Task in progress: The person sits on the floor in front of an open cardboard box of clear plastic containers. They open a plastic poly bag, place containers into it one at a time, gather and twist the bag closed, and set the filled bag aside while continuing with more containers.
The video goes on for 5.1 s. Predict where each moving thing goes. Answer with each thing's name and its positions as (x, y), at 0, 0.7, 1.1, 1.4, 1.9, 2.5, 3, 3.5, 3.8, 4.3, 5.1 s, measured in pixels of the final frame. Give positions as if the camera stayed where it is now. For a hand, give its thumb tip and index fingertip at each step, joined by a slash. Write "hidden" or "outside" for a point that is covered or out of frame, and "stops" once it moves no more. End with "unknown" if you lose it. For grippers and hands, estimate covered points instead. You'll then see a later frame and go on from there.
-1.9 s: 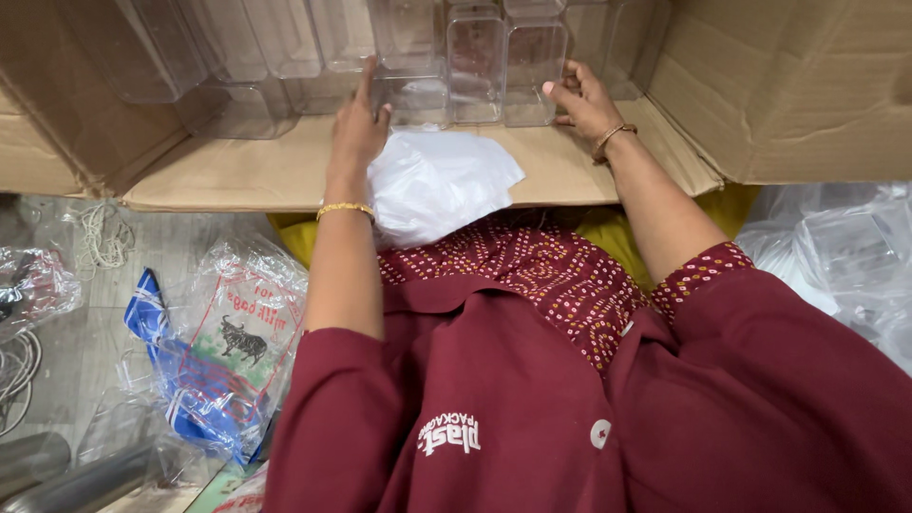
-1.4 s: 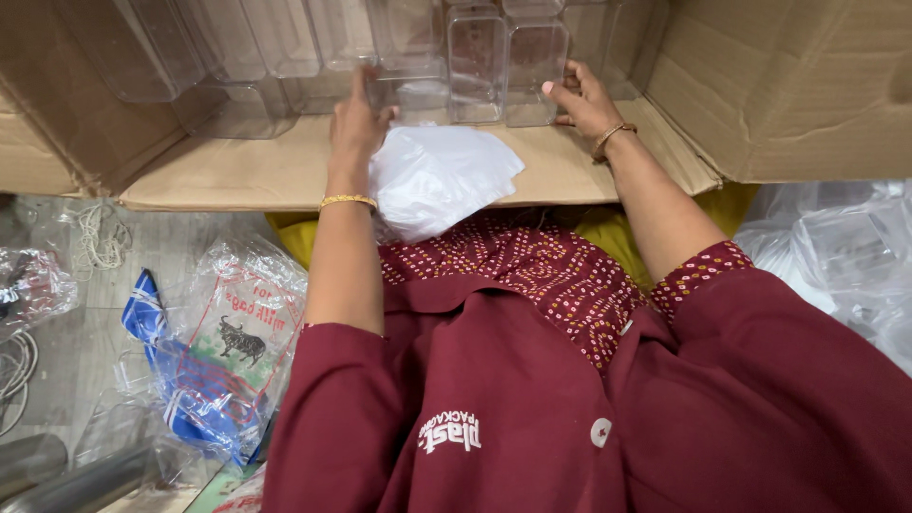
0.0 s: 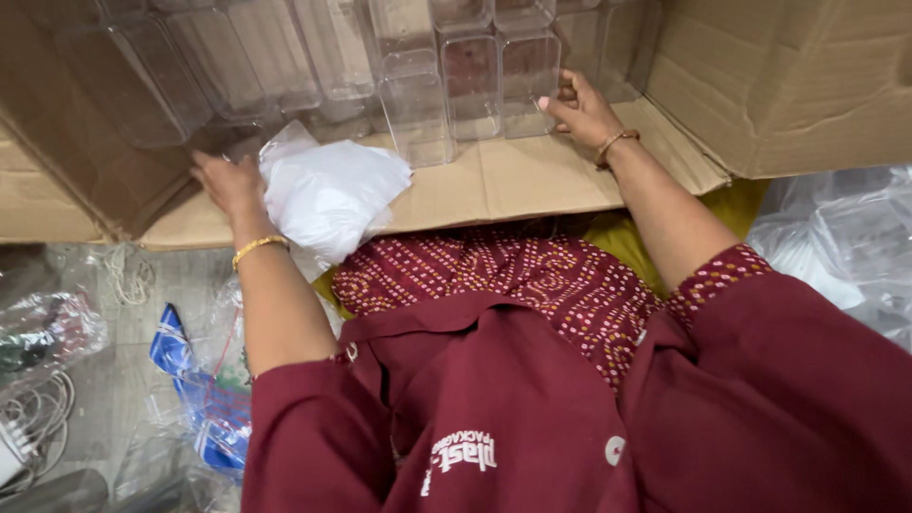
bunch of white poly bags: (332, 192) (364, 193) (390, 186) (425, 196) (417, 202) (450, 220) (337, 192) (336, 194) (348, 194) (370, 187) (381, 182)
clear plastic container: (418, 117) (418, 117) (437, 106) (479, 103) (478, 100) (478, 100) (478, 100) (478, 100) (478, 100) (482, 98) (555, 93)
clear plastic container: (238, 143) (331, 119) (355, 124) (405, 121) (392, 114) (416, 115) (416, 107) stops
clear plastic container: (140, 83) (140, 83) (140, 83) (140, 83) (140, 83) (140, 83) (249, 141) (275, 133) (313, 127) (338, 123) (351, 110)
left hand: (251, 138)/(180, 132) (308, 126)/(263, 96) (348, 133)/(311, 79) (399, 131)/(370, 70) (380, 138)/(355, 99) (407, 146)/(398, 142) (242, 149)/(206, 118) (269, 148)/(214, 107) (298, 148)/(256, 98) (323, 142)/(296, 98) (343, 131)/(317, 99)
right hand: (530, 95)/(549, 59) (538, 91)/(560, 49) (539, 91)/(556, 50) (540, 93)/(554, 55) (539, 92)/(552, 56) (536, 92)/(553, 55) (533, 95)/(552, 57) (554, 81)/(581, 19) (489, 112)/(513, 26) (482, 134)/(491, 74) (557, 82)/(604, 27)

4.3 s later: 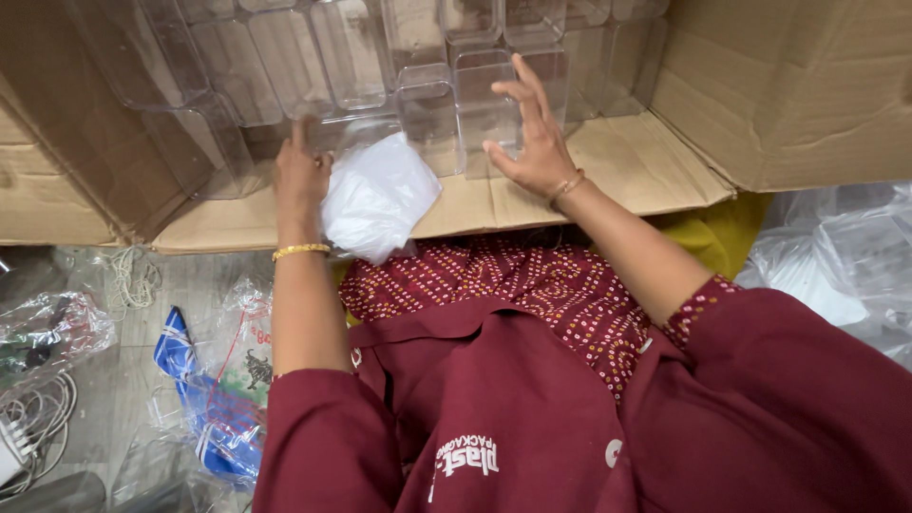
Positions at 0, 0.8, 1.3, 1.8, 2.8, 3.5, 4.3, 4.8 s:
bunch of white poly bags: (378, 197) (389, 192) (383, 212) (501, 228) (516, 240) (510, 228) (500, 228) (503, 233)
clear plastic container: (490, 114) (561, 110) (546, 110) (550, 108) (557, 117) (554, 125) (551, 154) (551, 154)
clear plastic container: (351, 135) (363, 123) (339, 141) (484, 99) (498, 136) (492, 132) (497, 154) (497, 154)
left hand: (334, 153)/(310, 110) (354, 142)/(330, 111) (316, 164)/(294, 144) (440, 146)/(428, 144) (485, 153)/(445, 136) (478, 132)/(416, 95) (453, 153)/(435, 131) (473, 153)/(463, 127)
right hand: (489, 148)/(499, 91) (563, 99)/(609, 48) (560, 113)/(600, 62) (557, 121)/(584, 75) (555, 124)/(583, 78) (561, 122)/(588, 73) (628, 133)/(639, 102) (603, 154)/(608, 130)

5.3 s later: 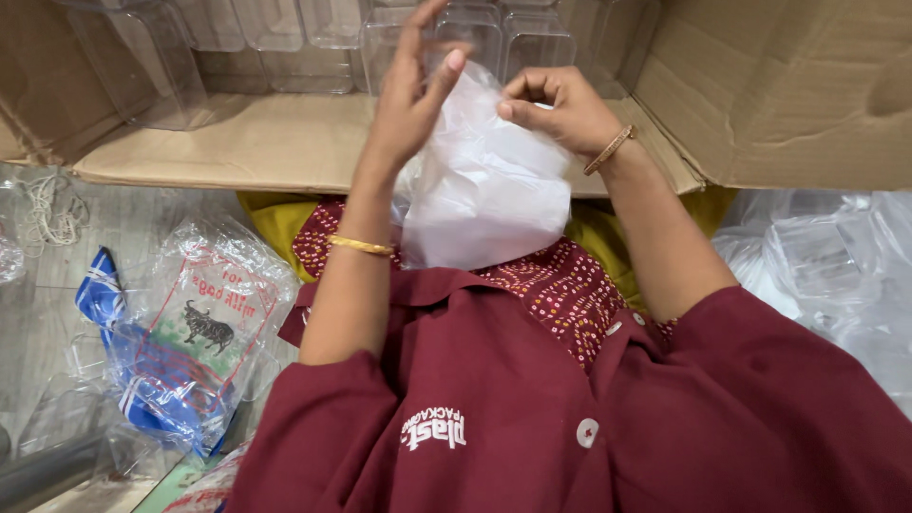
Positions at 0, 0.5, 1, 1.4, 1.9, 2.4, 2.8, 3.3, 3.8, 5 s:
bunch of white poly bags: (484, 185) (492, 183) (494, 194) (489, 202) (508, 197) (506, 252) (526, 269) (520, 229) (518, 231) (505, 229)
clear plastic container: (539, 54) (539, 54) (539, 54) (548, 70) (556, 84) (540, 142) (453, 155) outside hidden hidden
translucent poly bag: hidden (496, 137) (501, 140) (527, 126) (550, 125) (563, 128) (439, 153) (908, 145) hidden hidden
left hand: (463, 62)/(444, 5) (483, 83)/(481, 83) (477, 79)/(484, 98) (493, 33)/(475, 26) (506, 41)/(508, 29) (483, 163)/(487, 155) (525, 185)/(530, 152) (508, 140)/(511, 116) (500, 119)/(526, 129) (464, 104)/(465, 125)
right hand: (501, 111)/(500, 106) (516, 100)/(517, 97) (530, 70)/(524, 79) (594, 15)/(590, 5) (596, 44)/(597, 19) (556, 158)/(560, 137) (543, 190)/(538, 108) outside outside (557, 106)/(553, 132)

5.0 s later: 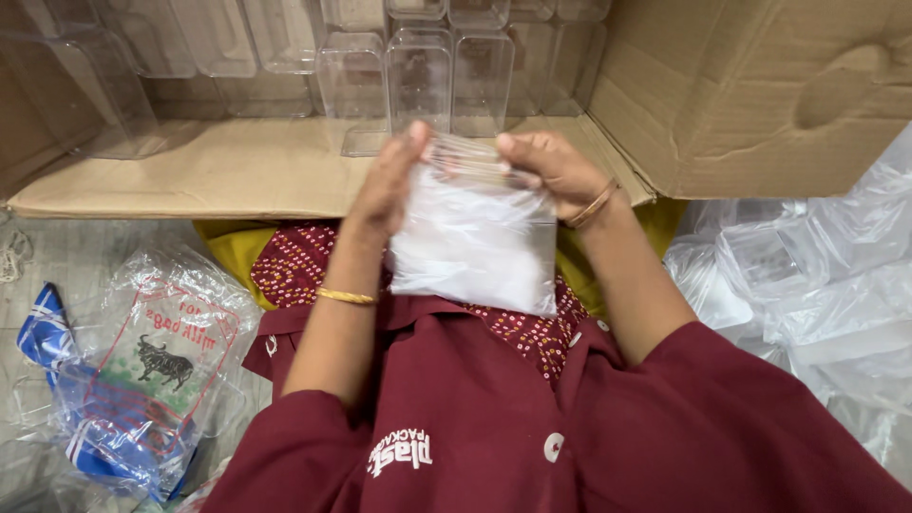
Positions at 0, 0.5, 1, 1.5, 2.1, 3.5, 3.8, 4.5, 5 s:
bunch of white poly bags: (470, 249) (431, 212) (455, 249) (444, 259) (433, 236) (447, 220) (446, 216) (421, 199) (403, 238)
clear plastic container: (353, 94) (353, 94) (353, 94) (353, 94) (353, 94) (353, 94) (353, 94) (375, 71) (390, 112)
clear plastic container: (419, 86) (428, 82) (452, 137) (431, 147) (823, 97) hidden hidden hidden hidden
translucent poly bag: (470, 192) (428, 56) (447, 91) (425, 136) (814, 102) hidden hidden hidden hidden
translucent poly bag: hidden hidden hidden hidden hidden (441, 170) (444, 160) (419, 113) (452, 153)
left hand: (424, 130)/(426, 150) (381, 78)/(379, 53) (410, 138)/(421, 117) (425, 166)/(421, 151) (423, 139)/(401, 97) (425, 127)/(429, 116) (421, 118)/(430, 127) (339, 58)/(330, 47) (355, 104)/(363, 86)
right hand: (513, 131)/(512, 154) (470, 58)/(455, 34) (501, 116)/(496, 102) (509, 126)/(476, 108) (841, 159)/(840, 126) (457, 126)/(454, 118) (451, 101)/(447, 100) (422, 26)/outside (447, 81)/(439, 70)

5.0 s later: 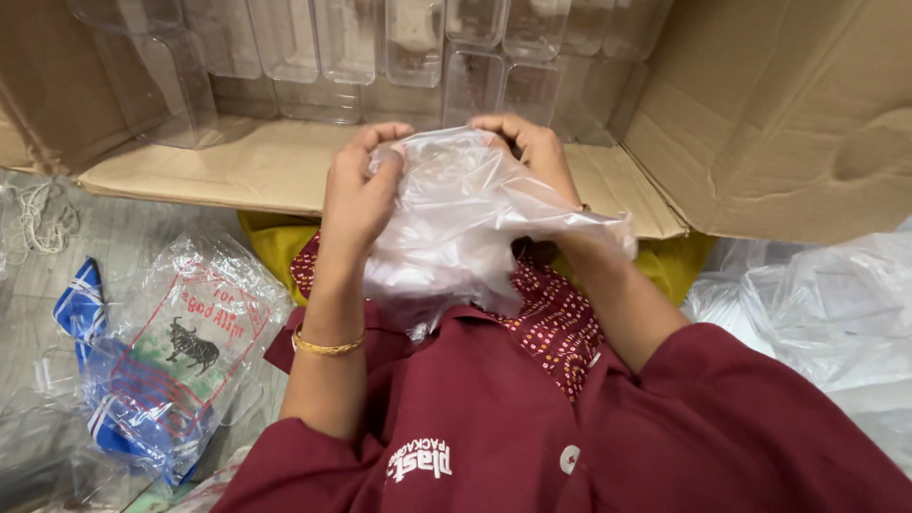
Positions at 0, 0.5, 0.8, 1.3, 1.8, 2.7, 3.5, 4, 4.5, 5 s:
bunch of white poly bags: (428, 268) (422, 278) (439, 279) (475, 266) (471, 268) (484, 259) (506, 268) (500, 285) (480, 248) (499, 242)
clear plastic container: (445, 185) (442, 197) (445, 168) (553, 156) (862, 229) hidden hidden hidden hidden hidden
translucent poly bag: (477, 197) (475, 197) (465, 152) (547, 153) (862, 223) hidden hidden hidden hidden hidden
translucent poly bag: hidden hidden hidden hidden hidden hidden (501, 224) (494, 243) (470, 199) (510, 161)
left hand: (398, 150)/(406, 134) (400, 190)/(409, 173) (421, 187)/(416, 170) (481, 174)/(484, 168) (464, 169)/(474, 168) (476, 148)/(491, 150) (496, 197)/(498, 187) (478, 213)/(479, 206) (454, 168)/(454, 161) (475, 181)/(481, 159)
right hand: (479, 136)/(472, 125) (470, 173)/(472, 163) (480, 160)/(473, 154) (597, 218)/(645, 136) outside/(859, 249) (498, 212)/(496, 184) (520, 210)/(519, 203) (515, 214)/(511, 210) (502, 172)/(498, 170) (544, 145)/(540, 145)

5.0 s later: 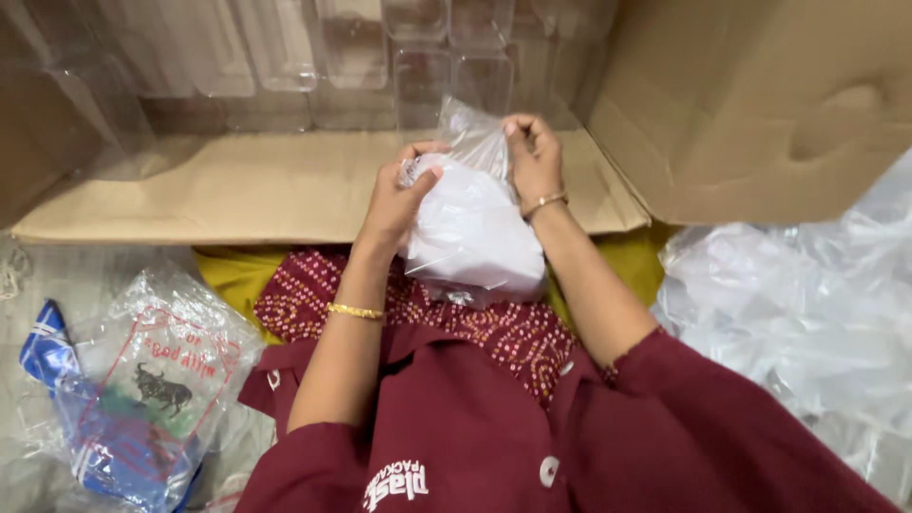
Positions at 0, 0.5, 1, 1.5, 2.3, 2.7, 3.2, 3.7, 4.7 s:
bunch of white poly bags: (470, 232) (470, 239) (479, 240) (435, 301) (462, 251) (452, 241) (461, 250) (444, 244) (449, 229)
translucent poly bag: (475, 150) (477, 152) (492, 151) (519, 168) (469, 202) (464, 194) (471, 191) (462, 183) (454, 190)
left hand: (441, 175)/(444, 152) (435, 176)/(424, 146) (466, 186)/(470, 172) (449, 279)/(461, 271) (450, 168)/(454, 154) (423, 174)/(413, 118) (460, 185)/(456, 136) (433, 168)/(433, 155) (442, 149)/(440, 140)
right hand: (508, 128)/(505, 129) (518, 116)/(515, 116) (539, 118)/(540, 115) (572, 104)/(570, 88) (495, 205)/(487, 183) (505, 168)/(501, 171) (494, 177)/(489, 164) (509, 180)/(499, 173) (495, 165)/(491, 106)

